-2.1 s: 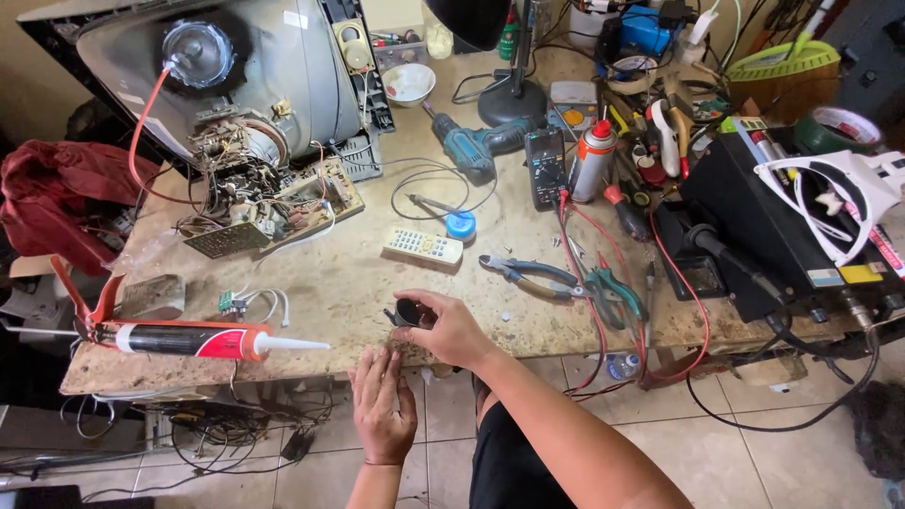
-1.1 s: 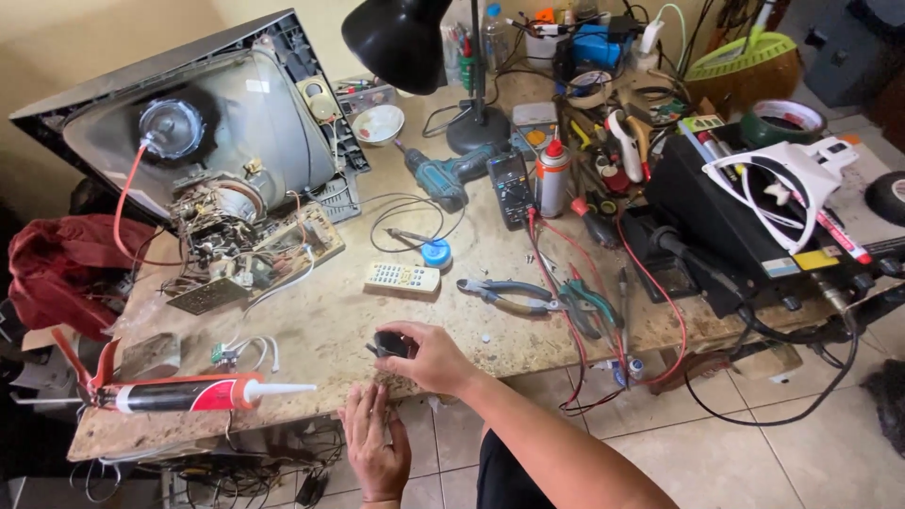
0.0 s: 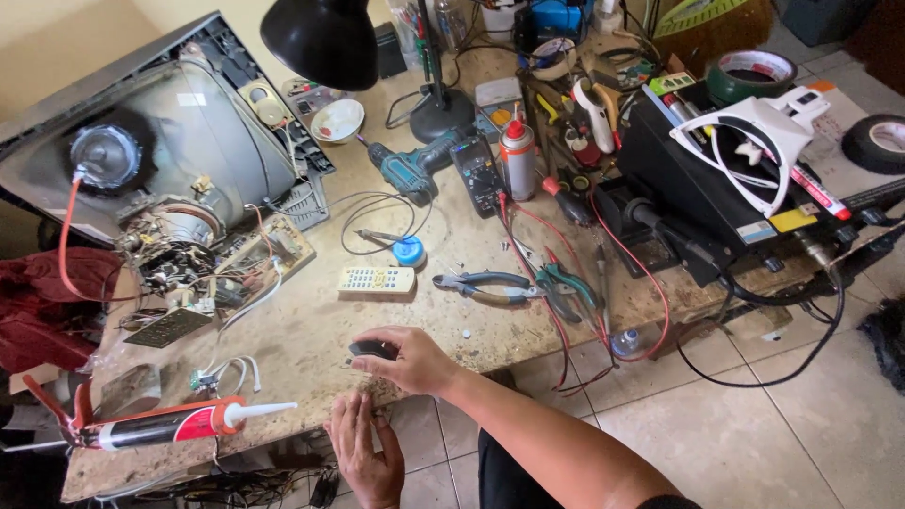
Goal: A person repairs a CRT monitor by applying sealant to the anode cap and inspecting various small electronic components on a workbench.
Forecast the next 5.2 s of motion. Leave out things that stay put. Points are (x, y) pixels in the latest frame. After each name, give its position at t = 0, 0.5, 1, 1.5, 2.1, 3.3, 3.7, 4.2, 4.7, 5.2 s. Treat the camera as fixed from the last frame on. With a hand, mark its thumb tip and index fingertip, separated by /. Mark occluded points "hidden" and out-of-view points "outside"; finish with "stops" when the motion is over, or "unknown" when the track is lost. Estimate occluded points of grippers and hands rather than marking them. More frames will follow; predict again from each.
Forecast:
dark grey rubber anode cap: (372, 349) (377, 350) (385, 365) (421, 368) (421, 367) (421, 382) (414, 379) (410, 392) (407, 386) (410, 382)
left hand: (379, 420)/(366, 398) (378, 419)/(366, 399) (360, 388)/(362, 377) (413, 397)/(413, 384) (405, 387)/(403, 381) (390, 397)/(388, 392) (391, 400)/(387, 396) (380, 417)/(378, 409) (381, 417)/(381, 410) (381, 416)/(385, 411)
right hand: (356, 365)/(353, 343) (363, 355)/(356, 348) (371, 374)/(367, 358) (395, 383)/(394, 353) (542, 306)/(545, 290) (540, 293)/(543, 273) (542, 292)/(544, 271) (545, 288)/(544, 277) (545, 286)/(551, 276) (549, 269)/(558, 266)

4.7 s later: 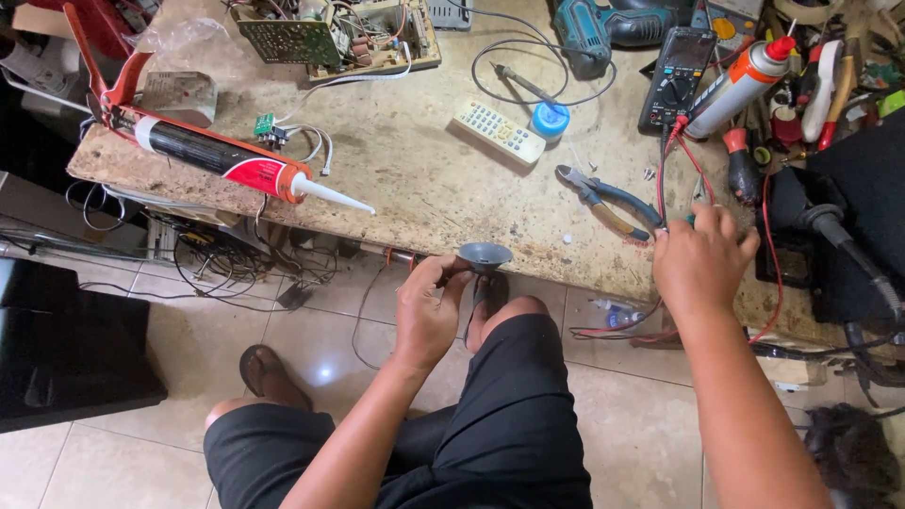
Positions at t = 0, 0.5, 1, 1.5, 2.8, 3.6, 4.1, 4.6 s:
dark grey rubber anode cap: (484, 254) (487, 252) (484, 247) (482, 228) stops
flat metal cutter blade: hidden hidden (664, 212) (677, 199) (717, 224) (633, 251) (699, 269) hidden
left hand: (463, 270)/(467, 264) (462, 269)/(467, 267) (468, 264)/(471, 262) (475, 237)/(473, 233) (488, 245)/(484, 234) (624, 278)/(608, 236) (626, 255)/(622, 237) (611, 296)/(613, 279)
right hand: (661, 236)/(671, 230) (675, 222)/(683, 225) (685, 211)/(678, 206) (689, 213)/(690, 214) (711, 237)/(709, 194) (632, 271)/(650, 264) (696, 291)/(719, 300) (739, 335)/(727, 343)

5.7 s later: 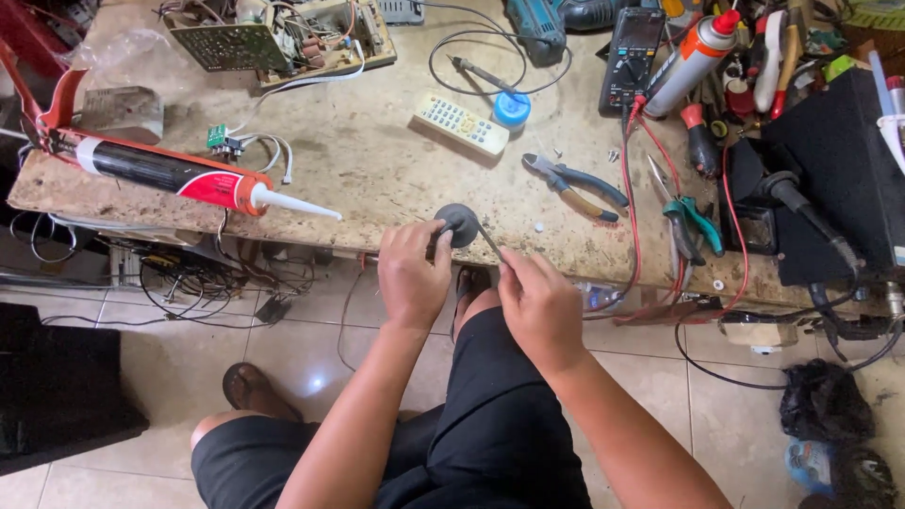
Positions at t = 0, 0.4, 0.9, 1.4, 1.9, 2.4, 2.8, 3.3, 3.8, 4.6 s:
dark grey rubber anode cap: (455, 225) (457, 225) (457, 224) (458, 225) (453, 228) (452, 228) (447, 229) (449, 228) (448, 198) (457, 193)
flat metal cutter blade: (489, 240) (463, 226) (459, 224) (457, 231) (450, 219) (474, 210) (607, 184) stops
small dark rubber offcut: hidden hidden hidden hidden hidden hidden (432, 245) (332, 371) (287, 404) (304, 390)
left hand: (446, 236)/(443, 223) (443, 236)/(444, 228) (443, 234)/(440, 224) (444, 234)/(440, 228) (443, 230)/(439, 228) (433, 232)/(432, 227) (423, 248)/(433, 243) (331, 382)/(335, 372) (285, 411)/(287, 405) (301, 398)/(303, 394)
right hand: (503, 268)/(500, 254) (477, 250)/(474, 237) (472, 254)/(468, 238) (467, 256)/(462, 239) (465, 251)/(460, 235) (490, 239)/(488, 223) (617, 212)/(626, 196) (448, 240)/(463, 210) (460, 211)/(467, 176) (466, 263)/(479, 250)

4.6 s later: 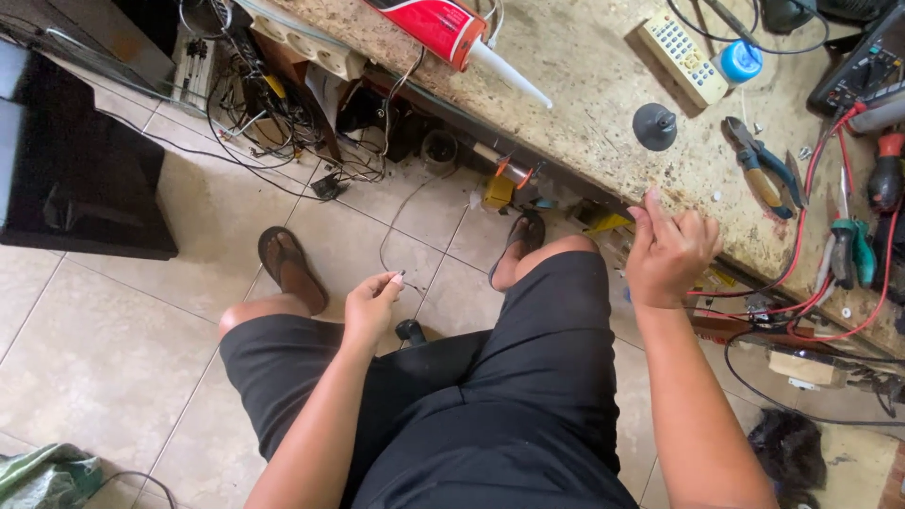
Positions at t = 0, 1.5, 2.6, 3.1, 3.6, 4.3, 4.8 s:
small dark rubber offcut: (402, 274) (483, 282) hidden hidden hidden (541, 289) (514, 280)
left hand: (400, 281)/(396, 279) (484, 286)/(483, 282) (580, 300)/(579, 299) unknown
right hand: (632, 208)/(647, 199) (643, 255)/(642, 240) (665, 301)/(658, 282) (719, 264)/(756, 243) (715, 265)/(745, 248) (720, 260)/(745, 244) (724, 265)/(746, 249)

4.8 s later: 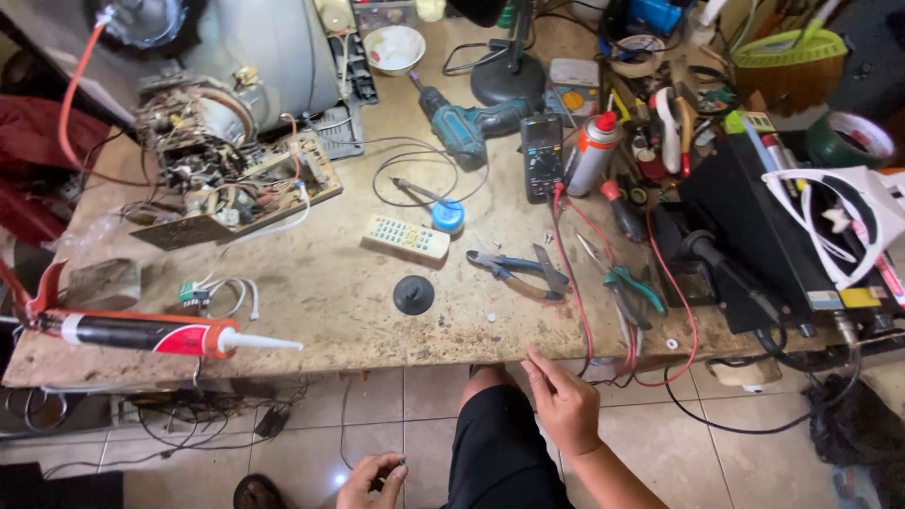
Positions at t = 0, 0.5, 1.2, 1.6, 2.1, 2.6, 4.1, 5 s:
clear plastic bag: (92, 230) (92, 230) (92, 230) (92, 230) (92, 230) (17, 209) outside outside
small dark rubber offcut: (402, 458) outside (311, 504) hidden hidden hidden hidden hidden
left hand: (402, 467)/(403, 461) outside (319, 508)/(319, 500) outside/(308, 499) outside unknown
right hand: (527, 369)/(531, 348) (532, 370)/(536, 352) (410, 395)/(407, 379) outside (101, 266)/(97, 258) outside/(1, 215) outside outside

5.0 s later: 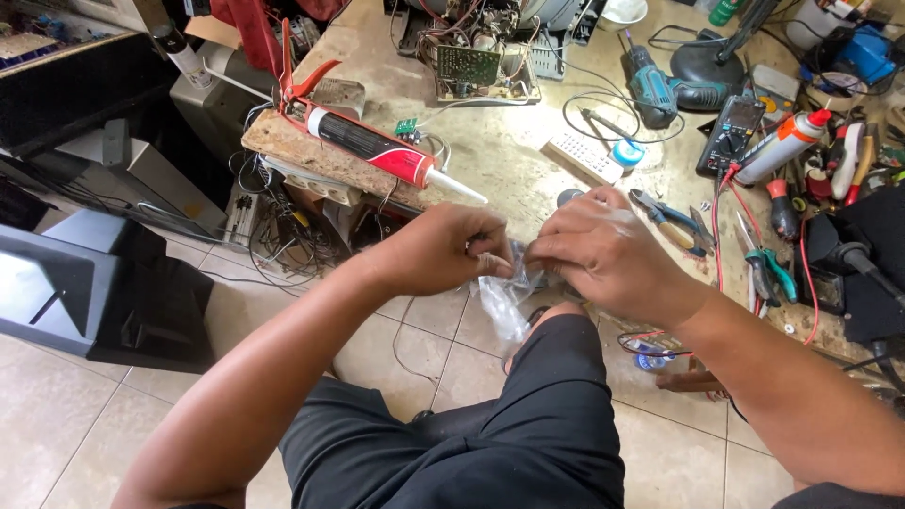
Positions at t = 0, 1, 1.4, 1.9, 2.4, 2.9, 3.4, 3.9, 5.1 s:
clear plastic bag: (509, 294) (474, 272) (498, 279) (516, 283) (502, 292) (478, 295) (446, 346) (433, 305) (306, 19)
left hand: (507, 276)/(469, 261) (384, 229)/(362, 228) (413, 273)/(423, 266) (460, 271)/(440, 278) (464, 276)/(447, 279) (471, 303)/(442, 316) (425, 309)/(391, 334) (351, 316)/(314, 359) (293, 30)/(266, 33)
right hand: (535, 256)/(529, 259) (587, 226)/(580, 226) (561, 243)/(556, 242) (578, 245)/(570, 244) (585, 252)/(575, 253) (518, 316)/(492, 277) (465, 334)/(457, 321) (507, 275)/(506, 279) (564, 281)/(557, 278)

